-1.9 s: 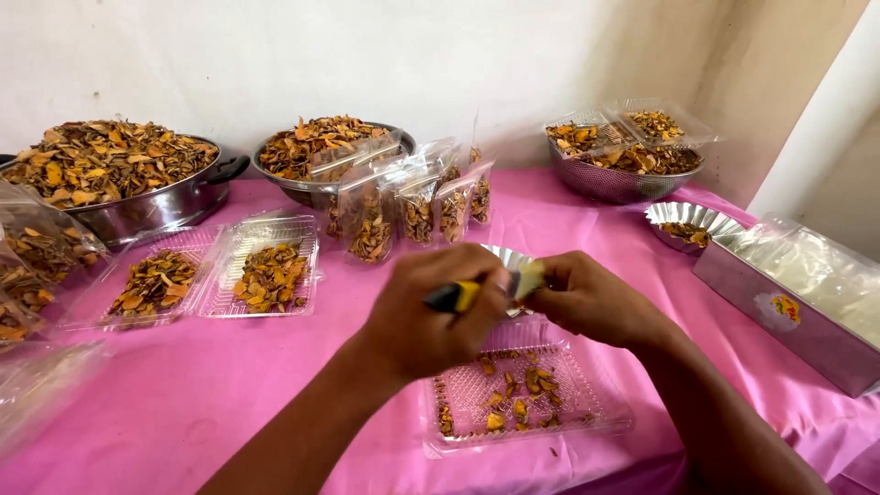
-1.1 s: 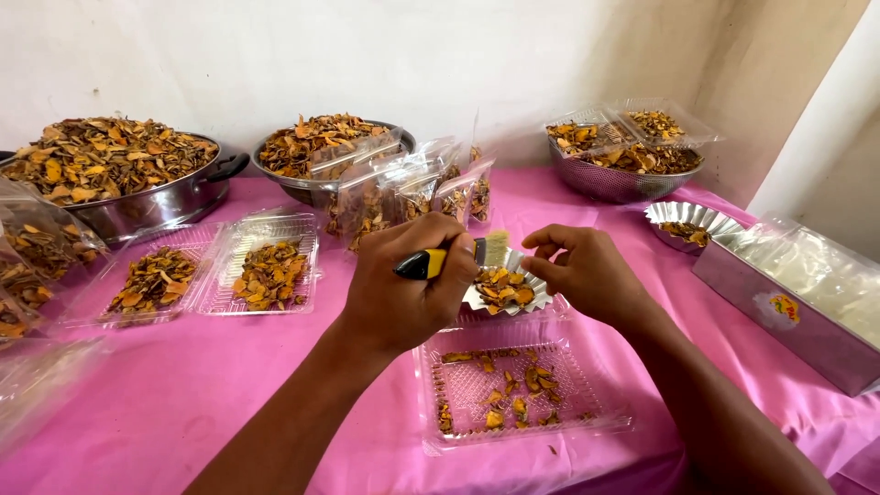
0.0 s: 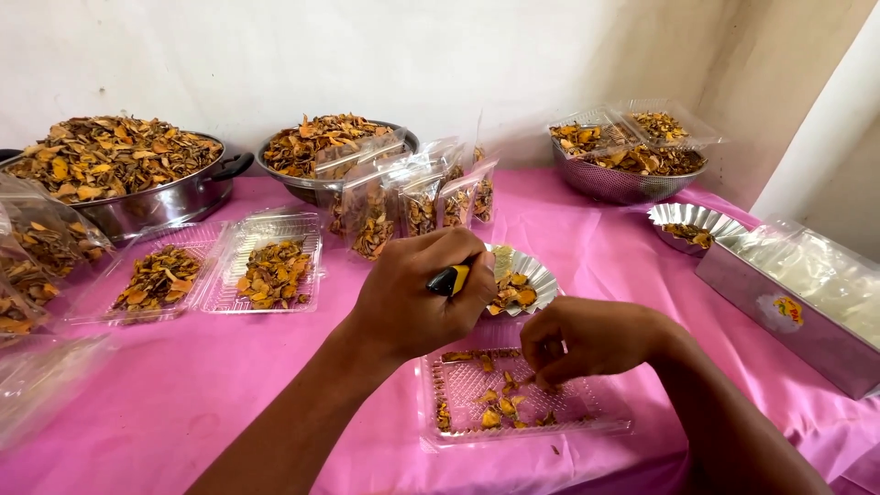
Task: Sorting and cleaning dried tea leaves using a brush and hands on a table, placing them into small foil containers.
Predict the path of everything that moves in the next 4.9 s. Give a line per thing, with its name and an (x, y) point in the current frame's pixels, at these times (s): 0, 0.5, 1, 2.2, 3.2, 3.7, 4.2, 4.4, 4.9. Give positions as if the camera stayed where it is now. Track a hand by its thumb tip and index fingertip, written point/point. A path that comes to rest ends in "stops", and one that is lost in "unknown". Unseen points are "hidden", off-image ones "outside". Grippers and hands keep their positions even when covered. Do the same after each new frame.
yellow and black handled brush: (463, 276) (454, 273) (474, 275) (455, 289) (485, 310) (468, 278) (477, 338) stops
clear plastic clamshell tray: (512, 378) (512, 378) (512, 378) (512, 378) (496, 380) (494, 366) (503, 370) (501, 368) (501, 380)
left hand: (482, 255)/(479, 271) (476, 247)/(479, 261) (493, 251)/(492, 269) (473, 288)/(454, 308) (504, 310)/(475, 336) (478, 291)/(452, 317) (499, 337)/(468, 348) (499, 334)/(474, 344) (510, 337)/(478, 350)
right hand: (538, 378)/(534, 375) (533, 263)/(529, 261) (541, 251)/(539, 251) (554, 377)/(547, 354) (536, 384)/(515, 377) (552, 391)/(529, 365) (557, 385)/(514, 358) (540, 364)/(510, 353) (530, 351)/(511, 361)

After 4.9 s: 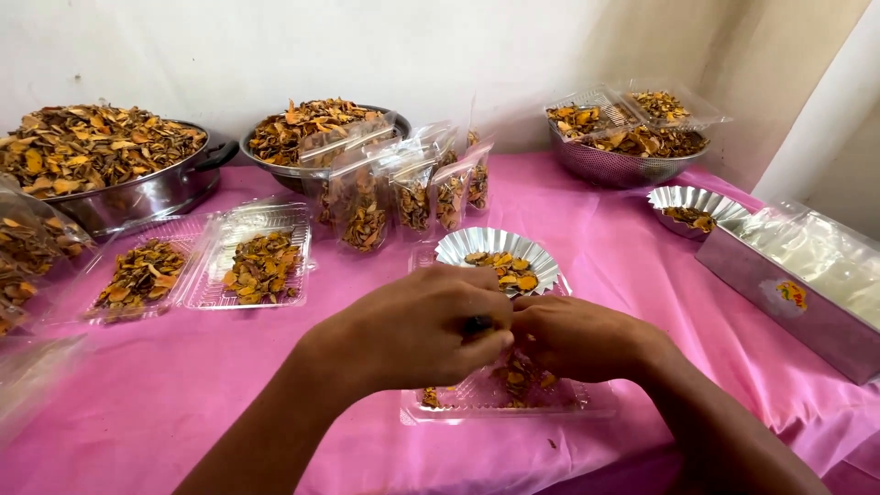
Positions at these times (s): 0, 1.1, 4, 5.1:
yellow and black handled brush: (477, 326) (476, 333) (302, 389) (444, 288)
left hand: (507, 329)/(473, 344) (498, 342)/(477, 355) (231, 418)/(278, 360) (449, 256)/(453, 292)
right hand: (528, 342)/(509, 351) (512, 350)/(507, 356) (673, 371)/(664, 348) (519, 311)/(498, 305)

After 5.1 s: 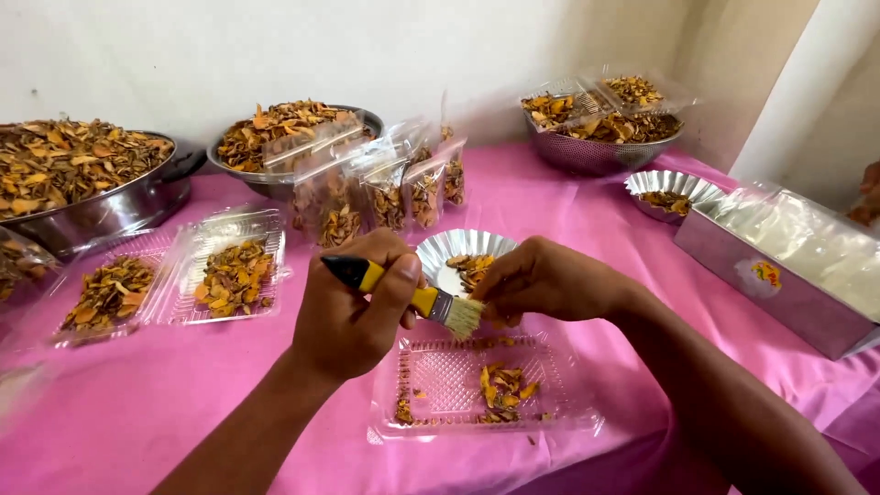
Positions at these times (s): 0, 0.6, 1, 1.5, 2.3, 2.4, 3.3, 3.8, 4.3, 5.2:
yellow and black handled brush: (410, 292) (387, 288) (406, 293) (412, 291) (407, 296) (407, 291) (402, 300) (385, 299) (391, 284) (379, 250)
pinch of dried leaves: (481, 305) (473, 289) (484, 291) (485, 286) hidden hidden hidden hidden hidden hidden
pinch of dried leaves: hidden hidden hidden hidden hidden hidden (497, 376) (487, 341) (483, 282) hidden
left hand: (412, 258)/(419, 294) (390, 253)/(402, 285) (420, 272)/(423, 298) (424, 279)/(427, 300) (433, 270)/(423, 293) (426, 265)/(416, 289) (414, 258)/(406, 303) (391, 259)/(391, 306) (398, 264)/(406, 294) (368, 221)/(392, 247)
right hand: (496, 307)/(474, 303) (492, 296)/(475, 282) (496, 280)/(481, 275) (498, 271)/(481, 264) (488, 282)/(471, 213) (493, 267)/(473, 207) (495, 377)/(485, 372) (487, 341)/(473, 339) (494, 270)/(494, 273) (498, 258)/(494, 239)

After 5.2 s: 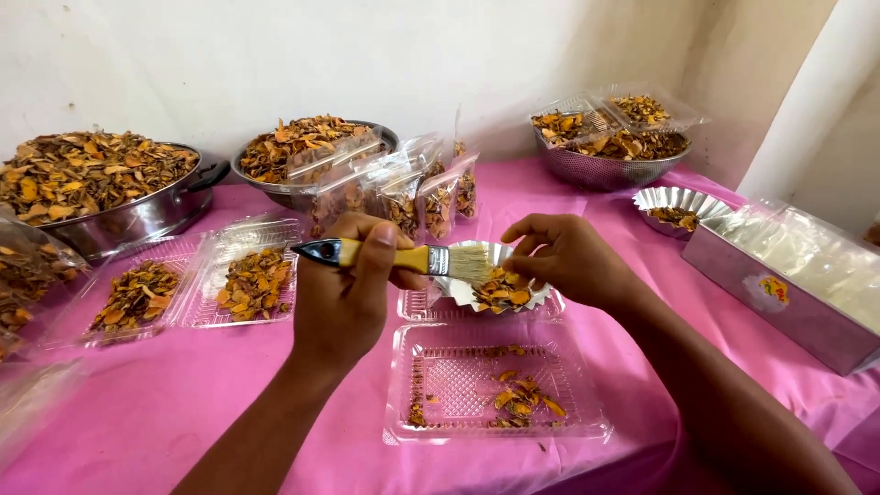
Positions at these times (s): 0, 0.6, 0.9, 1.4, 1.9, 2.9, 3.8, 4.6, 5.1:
yellow and black handled brush: (396, 257) (407, 271) (395, 282) (436, 299) (391, 263) (444, 347) (443, 331) (390, 297) (424, 309)
pinch of dried leaves: hidden (507, 391) (494, 290) (492, 279) hidden hidden hidden hidden hidden
pinch of dried leaves: hidden hidden hidden hidden hidden hidden (503, 396) (494, 321) (491, 285)
left hand: (388, 229)/(408, 255) (404, 244)/(420, 268) (390, 251)/(406, 280) (451, 280)/(444, 296) (389, 234)/(402, 267) (485, 314)/(442, 346) (477, 299)/(433, 342) (401, 261)/(394, 291) (428, 281)/(421, 303)
right hand: (507, 268)/(502, 250) (503, 387)/(490, 392) (501, 304)/(500, 300) (502, 268)/(500, 268) (505, 264)/(497, 241) (543, 415)/(527, 397) (516, 400)/(505, 405) (499, 315)/(488, 310) (498, 284)/(494, 284)

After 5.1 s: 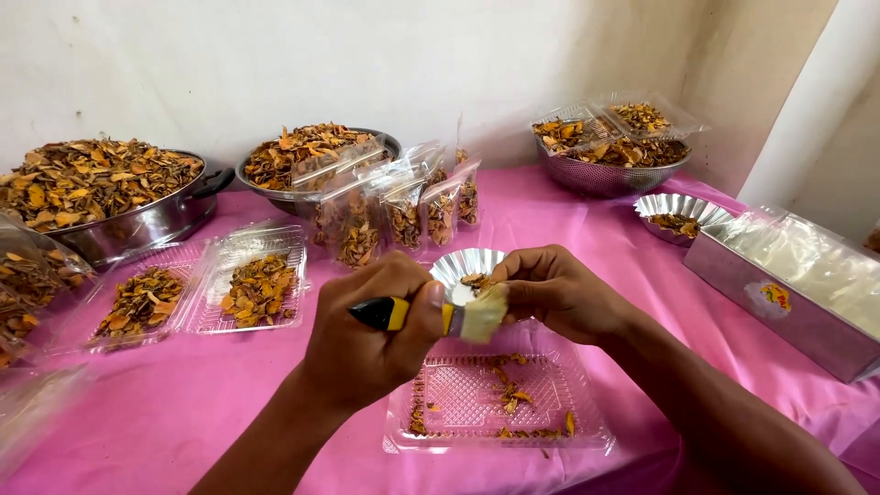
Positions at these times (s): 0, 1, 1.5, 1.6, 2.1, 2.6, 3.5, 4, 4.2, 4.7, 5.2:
yellow and black handled brush: (426, 316) (402, 297) (449, 329) (447, 327) (413, 316) (406, 310) (413, 312) (471, 348) (467, 343) (477, 364) (486, 379)
clear plastic clamshell tray: (490, 380) (490, 380) (490, 380) (490, 380) (490, 380) (490, 380) (490, 380) (489, 388) (486, 390) (481, 396) (478, 395)
pinch of dried leaves: hidden hidden hidden (499, 388) (508, 362) hidden hidden hidden hidden hidden hidden
left hand: (430, 288)/(423, 311) (411, 261)/(404, 304) (469, 309)/(445, 333) (466, 305)/(441, 331) (430, 285)/(413, 319) (425, 281)/(407, 311) (436, 292)/(414, 319) (510, 359)/(493, 345) (507, 363)/(492, 350) (511, 386)/(494, 376) (514, 369)/(500, 377)
right hand: (500, 290)/(495, 290) (503, 297)/(501, 288) (514, 398)/(503, 384) (509, 389)/(503, 383) (499, 352)/(490, 348) (499, 333)/(503, 329) (493, 300)/(498, 292) (546, 358)/(524, 368) (525, 365)/(503, 371) (516, 361)/(518, 374) (516, 359)/(516, 375)

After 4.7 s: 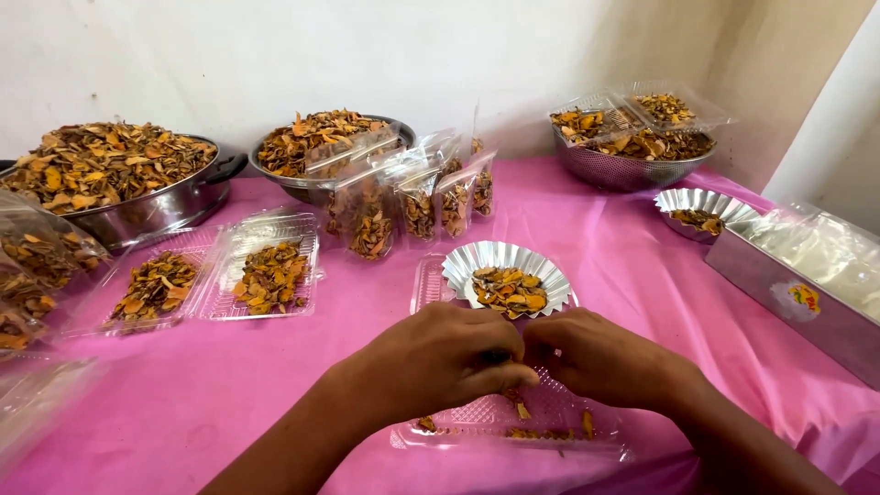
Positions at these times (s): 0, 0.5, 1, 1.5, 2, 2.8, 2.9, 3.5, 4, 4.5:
yellow and black handled brush: (495, 357) (505, 373) (496, 370) (519, 368) (534, 377) (541, 384) (548, 387) (541, 403) (512, 362) (443, 399)
left hand: (531, 381)/(512, 370) (535, 364)/(519, 372) (524, 355)/(510, 368) (537, 358)/(526, 365) (548, 360)/(538, 373) (556, 375)/(551, 381) (563, 386)/(556, 390) (535, 406)/(555, 406) (518, 376)/(525, 377) (483, 374)/(459, 383)
right hand: (532, 355)/(534, 369) (532, 353)/(531, 370) (522, 351)/(523, 368) (517, 351)/(512, 373) (532, 358)/(520, 372) (562, 307)/(594, 332) (562, 320)/(589, 337) (560, 331)/(580, 348) stops

